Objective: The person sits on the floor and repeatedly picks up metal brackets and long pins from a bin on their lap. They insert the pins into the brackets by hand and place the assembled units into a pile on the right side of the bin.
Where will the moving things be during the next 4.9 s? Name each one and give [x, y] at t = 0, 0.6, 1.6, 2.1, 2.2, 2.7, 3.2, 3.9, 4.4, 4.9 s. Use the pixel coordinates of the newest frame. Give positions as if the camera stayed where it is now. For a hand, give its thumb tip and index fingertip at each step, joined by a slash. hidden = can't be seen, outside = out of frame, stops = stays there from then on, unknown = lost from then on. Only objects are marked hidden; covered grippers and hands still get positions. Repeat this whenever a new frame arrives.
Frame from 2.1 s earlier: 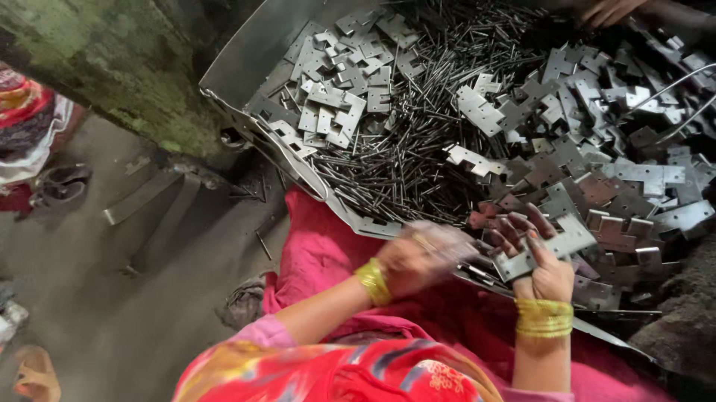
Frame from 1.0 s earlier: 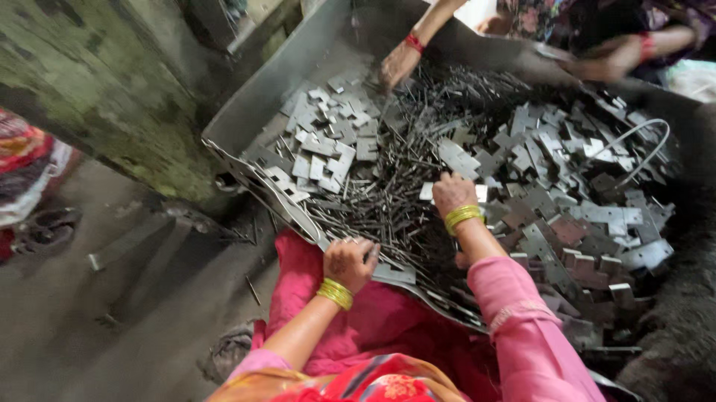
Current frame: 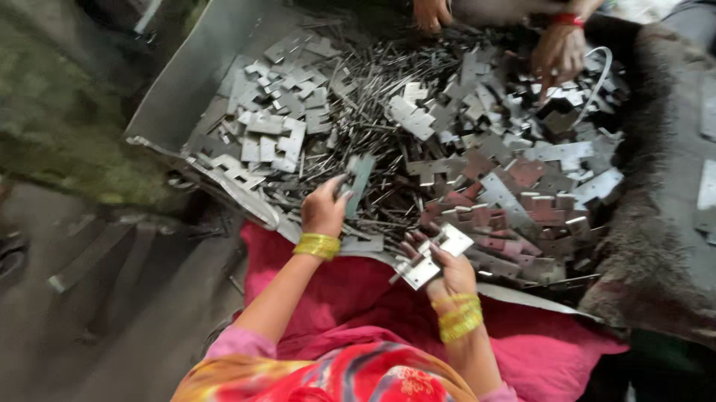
notched metal bracket: [435, 256] [411, 240] [571, 232] [689, 225] hidden hidden hidden hidden hidden hidden
notched metal bracket: [359, 185] [412, 263] [574, 237] [689, 225] hidden hidden hidden hidden hidden hidden
notched metal bracket: hidden hidden hidden hidden [397, 197] [419, 170] [450, 176] [452, 260] [415, 245] [400, 248]
notched metal bracket: hidden hidden hidden hidden hidden hidden hidden [421, 197] [412, 257] [398, 254]
left hand: [351, 193]/[345, 178] [392, 258]/[388, 245] [385, 264]/[386, 234] [334, 222]/[338, 210] [366, 212]/[365, 199] [349, 235]/[347, 230] [375, 228]/[371, 226] [411, 205]/[413, 197] [390, 258]/[380, 236] [384, 262]/[375, 258]
right hand: [436, 244]/[433, 231] [441, 241]/[421, 229] [582, 258]/[598, 258] [660, 210]/[667, 219] [551, 217]/[539, 218] [419, 181]/[421, 179] [449, 176]/[450, 178] [462, 242]/[452, 231] [443, 227]/[415, 218] [421, 227]/[398, 225]

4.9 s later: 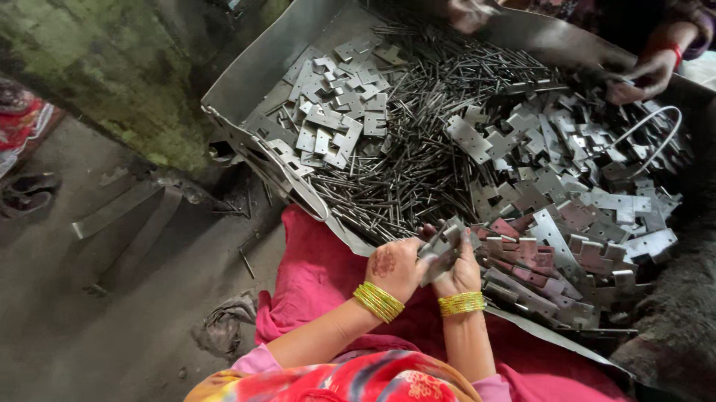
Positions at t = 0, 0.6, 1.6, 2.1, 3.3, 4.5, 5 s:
notched metal bracket: [444, 246] [452, 249] [446, 271] outside hidden hidden hidden
notched metal bracket: [441, 251] [450, 254] [446, 273] outside hidden hidden hidden
notched metal bracket: hidden hidden hidden [342, 120] [400, 166] [554, 307] [536, 325]
notched metal bracket: [470, 138] [470, 138] [470, 138] [470, 138] [470, 138] [489, 141] [432, 194]
left hand: [431, 255]/[421, 250] [430, 252]/[421, 243] [451, 233]/[450, 209] [357, 143]/[337, 126] [414, 175]/[414, 172] [483, 169]/[488, 148] [439, 196]/[438, 193]
right hand: [466, 230]/[442, 222] [467, 235]/[455, 230] [450, 277]/[456, 263] outside [467, 250]/[442, 243] [594, 296]/[573, 281] [542, 319]/[534, 299]

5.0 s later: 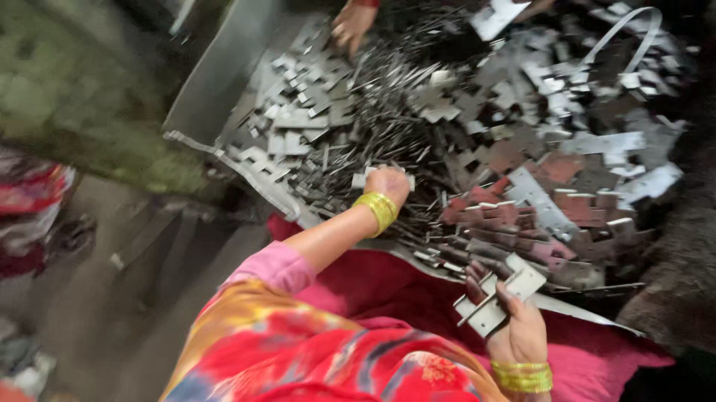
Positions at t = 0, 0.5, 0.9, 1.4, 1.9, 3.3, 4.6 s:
notched metal bracket: [500, 295] [449, 286] [430, 240] [396, 227] [427, 257] hidden hidden
notched metal bracket: [384, 181] [375, 200] [391, 205] [398, 227] [429, 255] hidden hidden
long metal pin: [484, 303] [445, 288] [429, 238] hidden hidden hidden hidden
notched metal bracket: hidden hidden hidden hidden hidden [338, 169] [413, 214]
left hand: [393, 181]/[392, 178] [360, 194]/[354, 185] [381, 198]/[377, 189] [389, 243]/[381, 231] [333, 167]/[328, 163] [332, 176]/[324, 183] [336, 217]/[339, 208]
right hand: [504, 288]/[495, 269] [455, 271]/[446, 256] [446, 222]/[431, 215] [399, 223]/[401, 209] [434, 267]/[437, 249] [454, 253]/[464, 228] [402, 213]/[405, 215]

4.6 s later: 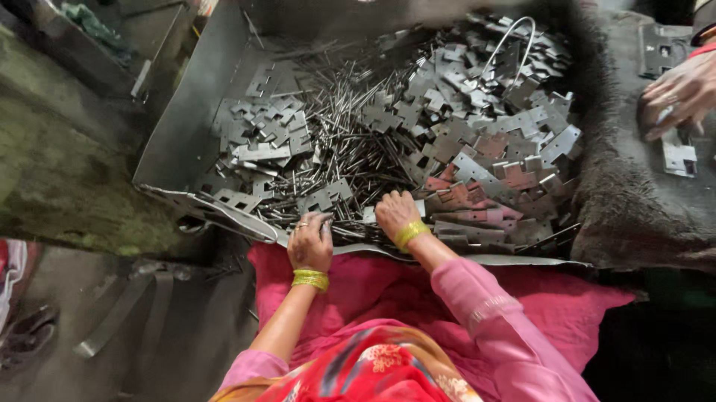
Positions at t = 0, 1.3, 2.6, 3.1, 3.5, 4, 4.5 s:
notched metal bracket: [394, 211] [401, 219] [504, 229] [464, 234] [438, 264] [617, 198] hidden
notched metal bracket: hidden [286, 222] [500, 236] [462, 239] [438, 264] [617, 198] hidden
left hand: [325, 221]/[327, 213] [272, 217]/[270, 209] [509, 202]/[508, 185] [458, 229]/[449, 211] [415, 265]/[423, 253] [345, 181]/[346, 181] [398, 203]/[411, 195]
right hand: [384, 212]/[387, 213] [386, 218]/[392, 219] [542, 216]/[509, 198] [479, 226]/[475, 205] [454, 271]/[453, 244] [611, 217]/[627, 213] [529, 175]/[504, 187]

